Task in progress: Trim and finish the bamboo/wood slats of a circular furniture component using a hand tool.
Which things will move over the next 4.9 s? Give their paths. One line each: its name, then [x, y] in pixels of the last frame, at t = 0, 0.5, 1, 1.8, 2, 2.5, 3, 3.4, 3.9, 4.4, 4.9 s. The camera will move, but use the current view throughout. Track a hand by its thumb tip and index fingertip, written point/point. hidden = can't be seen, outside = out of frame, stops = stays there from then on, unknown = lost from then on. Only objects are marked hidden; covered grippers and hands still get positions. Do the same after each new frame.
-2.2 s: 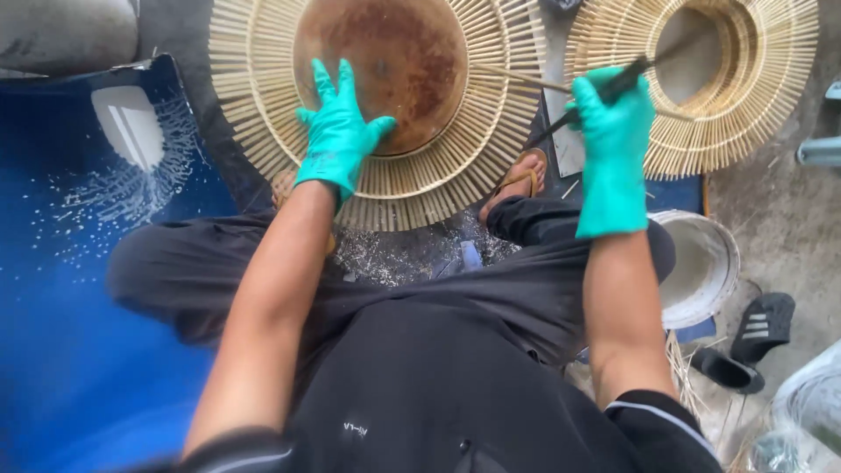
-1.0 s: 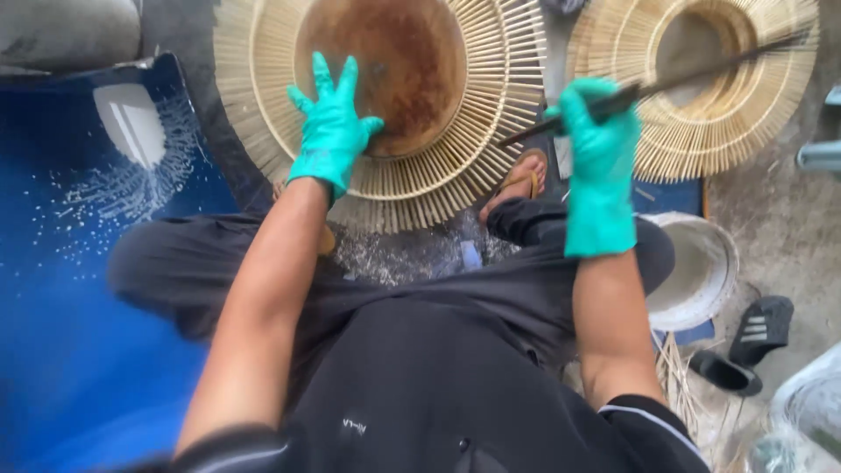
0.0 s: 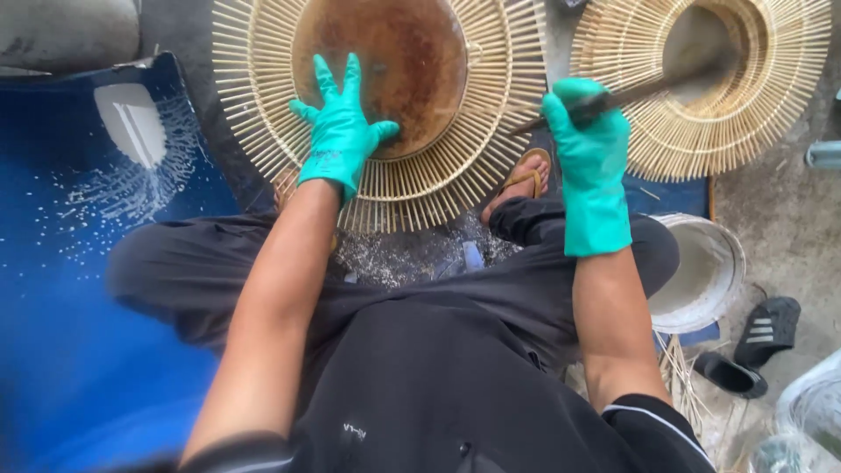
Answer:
long dark knife: [624, 97] [620, 114] [627, 109] [598, 83] [597, 81] [614, 80] [604, 80] [539, 178] [526, 217] [533, 223] [627, 93]
thin bamboo measuring stick: [541, 118] [518, 122] [536, 111] [562, 108] [561, 107] [572, 108] [567, 108] [536, 178] [526, 190] [526, 212] [584, 118]
left hand: [395, 132]/[349, 53] [386, 134]/[348, 52] [388, 130]/[350, 50] [396, 140]/[348, 69] [396, 142]/[348, 71] [382, 143]/[346, 63] [374, 139]/[351, 58] [369, 140]/[342, 58] [374, 132]/[338, 52] [360, 126]/[333, 61] [382, 131]/[329, 52]
right hand: [546, 100]/[558, 87] [536, 111]/[547, 95] [549, 96]/[565, 79] [557, 97]/[569, 100] [558, 97]/[571, 100] [569, 95]/[578, 97] [565, 95]/[584, 87] [545, 157]/[529, 152] [534, 179]/[516, 174] [532, 205]/[512, 204] [575, 119]/[639, 79]

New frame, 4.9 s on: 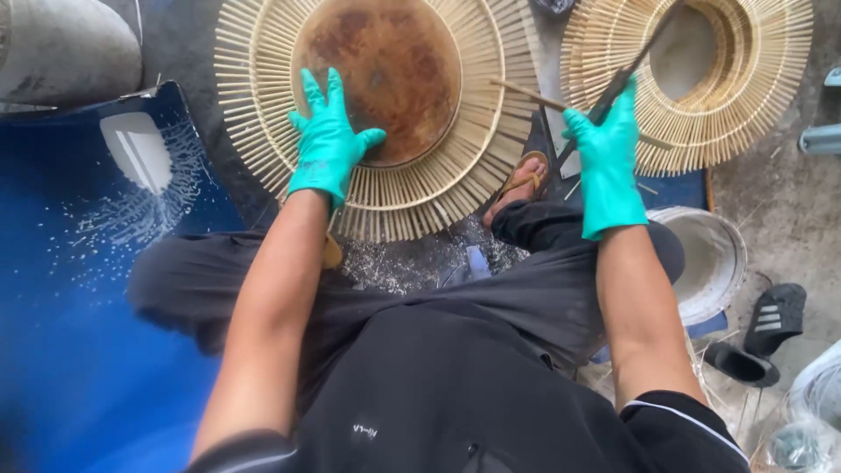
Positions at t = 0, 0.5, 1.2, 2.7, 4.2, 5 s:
bamboo slat wheel with wooden center disc: [376, 81] [382, 90] [400, 87] [395, 84] [400, 85] [407, 68]
long dark knife: [618, 85] [572, 97] [579, 83] [569, 90] [578, 82] outside
thin bamboo measuring stick: [578, 113] [552, 121] [571, 109] [563, 115] [576, 106] [826, 143]
left hand: [382, 138]/[328, 67] [378, 146]/[338, 70] [398, 145]/[344, 75] [387, 144]/[342, 65] [400, 135]/[347, 71] [388, 125]/[362, 78]
right hand: [569, 114]/[629, 71] [546, 120]/[576, 88] [562, 107]/[578, 96] [554, 114]/[567, 105] [563, 103]/[579, 95] [828, 162]/[833, 172]

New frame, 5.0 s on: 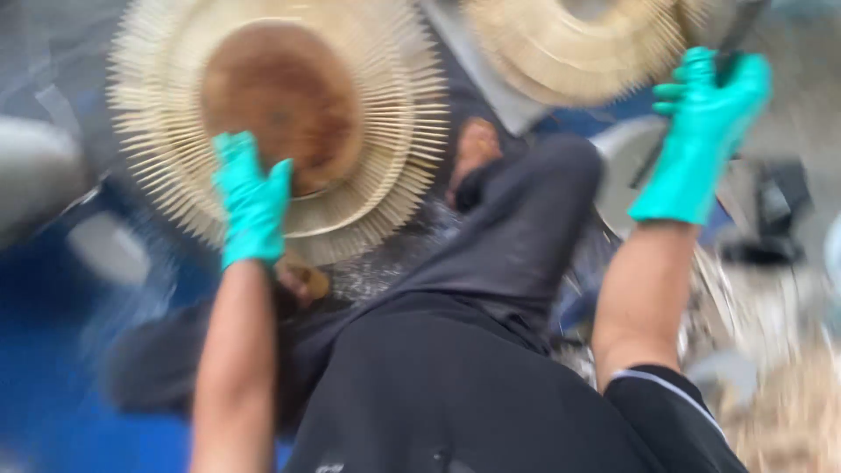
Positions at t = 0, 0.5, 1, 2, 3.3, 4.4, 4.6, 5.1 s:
bamboo slat wheel with wooden center disc: [281, 108] [265, 107] [285, 122] [285, 128] [267, 132] [287, 131] stops
long dark knife: [723, 59] [668, 79] [447, 48] [456, 57] [489, 37] [477, 45] [468, 46] [468, 39]
thin bamboo measuring stick: [690, 33] [623, 99] [575, 90] [465, 69] [405, 80] [459, 70] [454, 68] [430, 76]
left hand: [287, 167]/[242, 133] [277, 170]/[231, 138] [306, 174]/[242, 138] [296, 174]/[235, 133] [312, 178]/[236, 144] [302, 190]/[253, 132] [311, 184]/[249, 130] [309, 184]/[245, 129]
right hand: [699, 51]/[709, 58] [641, 114]/[650, 115] [455, 77]/[470, 66] [439, 74]/[439, 57] [438, 54]/[445, 53] [453, 60]/[471, 49] [450, 55]/[468, 45] [446, 53]/[458, 33]

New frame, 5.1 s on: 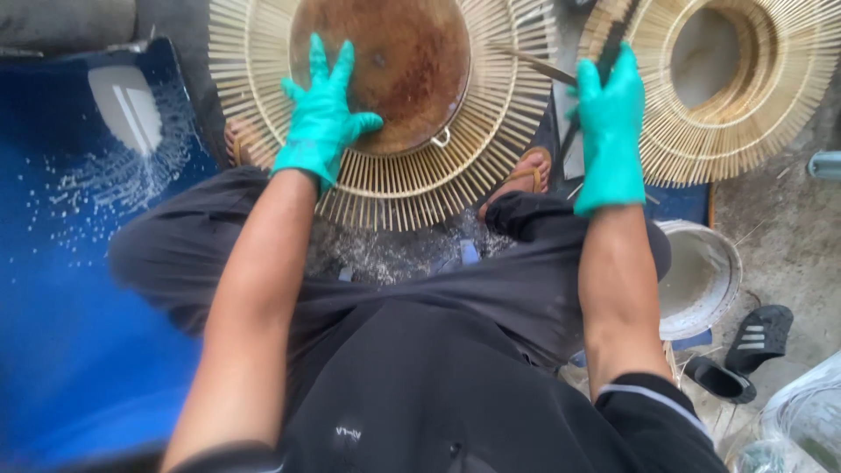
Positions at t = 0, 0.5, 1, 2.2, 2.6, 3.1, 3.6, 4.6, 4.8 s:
bamboo slat wheel with wooden center disc: [380, 66] [376, 61] [383, 54] [355, 52] [361, 49] [651, 115] [582, 31] [304, 10] [300, 2]
long dark knife: [606, 59] [553, 185] [627, 162] hidden hidden hidden hidden [539, 101] [524, 35]
thin bamboo measuring stick: [565, 76] [548, 188] [653, 157] hidden [607, 251] stops
left hand: [378, 127]/[344, 41] [377, 126]/[343, 42] [382, 118]/[349, 39] [198, 106]/[213, 93] [217, 85]/[231, 65] [527, 261]/[561, 226] [532, 92]/outside [307, 37]/[317, 15] [327, 61]/[303, 0]
right hand: [579, 63]/[597, 50] [548, 153]/[527, 151] [640, 142]/[609, 133] [589, 120]/[581, 112] [441, 70]/[445, 90] [595, 13]/[552, 22] [624, 109]/[586, 105] [575, 55]/[563, 47] [504, 66]/[534, 29]

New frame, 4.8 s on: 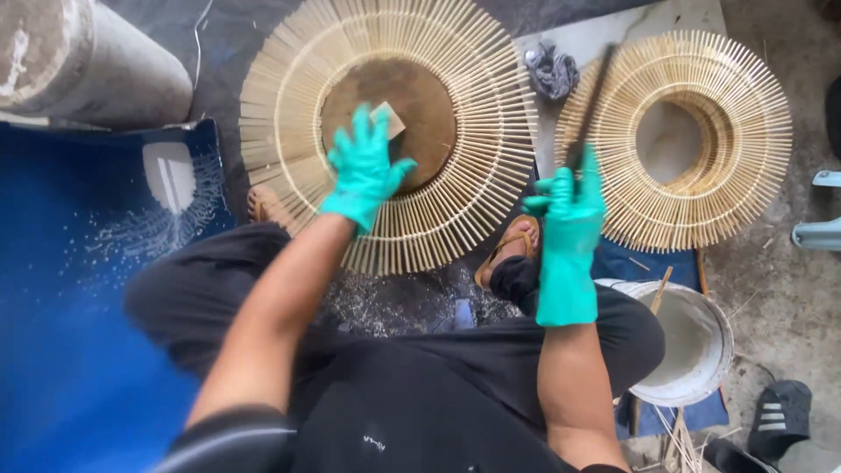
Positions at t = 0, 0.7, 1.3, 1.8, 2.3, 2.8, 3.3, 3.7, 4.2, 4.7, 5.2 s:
bamboo slat wheel with wooden center disc: [388, 126] [396, 136] [399, 142] [397, 141] [396, 151] [394, 142] [393, 154] stops
long dark knife: [576, 155] [483, 180] [550, 254] [540, 252] [548, 253] [540, 244] [550, 249] [542, 245] stops
left hand: [402, 168]/[390, 125] [408, 190]/[360, 132] [411, 189]/[376, 125] [402, 185]/[378, 120] [410, 186]/[377, 127] [403, 188]/[382, 125] [408, 181]/[373, 121] [406, 181]/[374, 121] [409, 186]/[373, 129] [410, 179]/[364, 128] [401, 192]/[373, 129]
right hand: [562, 176]/[582, 151] [482, 196]/[485, 170] [549, 231]/[554, 213] [544, 239]/[548, 222] [543, 234]/[550, 219] [549, 228]/[554, 212] [544, 231]/[548, 215] [543, 233]/[546, 219] [541, 227]/[549, 210] [540, 233]/[552, 214] [539, 224]/[550, 204]

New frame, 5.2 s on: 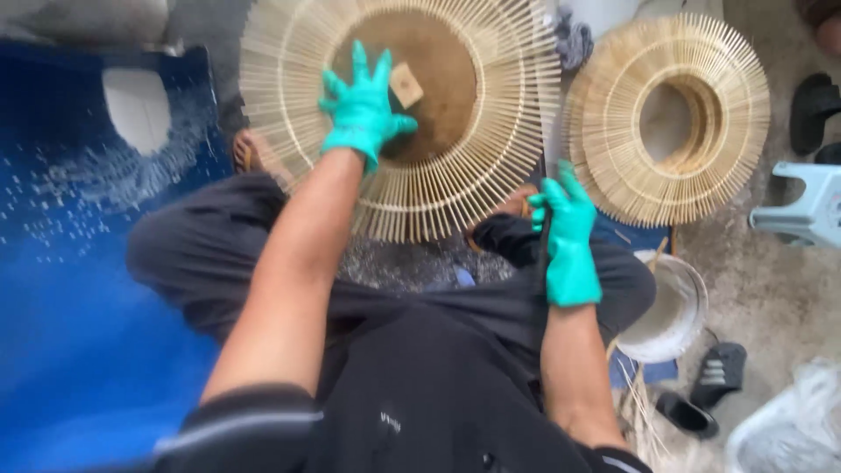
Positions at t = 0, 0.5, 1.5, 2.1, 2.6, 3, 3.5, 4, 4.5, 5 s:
bamboo slat wheel with wooden center disc: [403, 87] [400, 81] [395, 81] [395, 81] [392, 73] [394, 73] [389, 65] [395, 67] [398, 68] [401, 64]
long dark knife: [547, 204] [554, 193] [553, 190] [550, 192] [549, 200] [553, 200] [538, 187] [544, 188] [540, 197] [545, 191]
left hand: [412, 133]/[385, 56] [420, 121]/[376, 47] [407, 127]/[374, 44] [413, 121]/[370, 44] [416, 120]/[365, 46] [410, 120]/[369, 40] [412, 119]/[366, 47] [403, 108]/[366, 28] [404, 130]/[368, 48] [411, 121]/[373, 44]

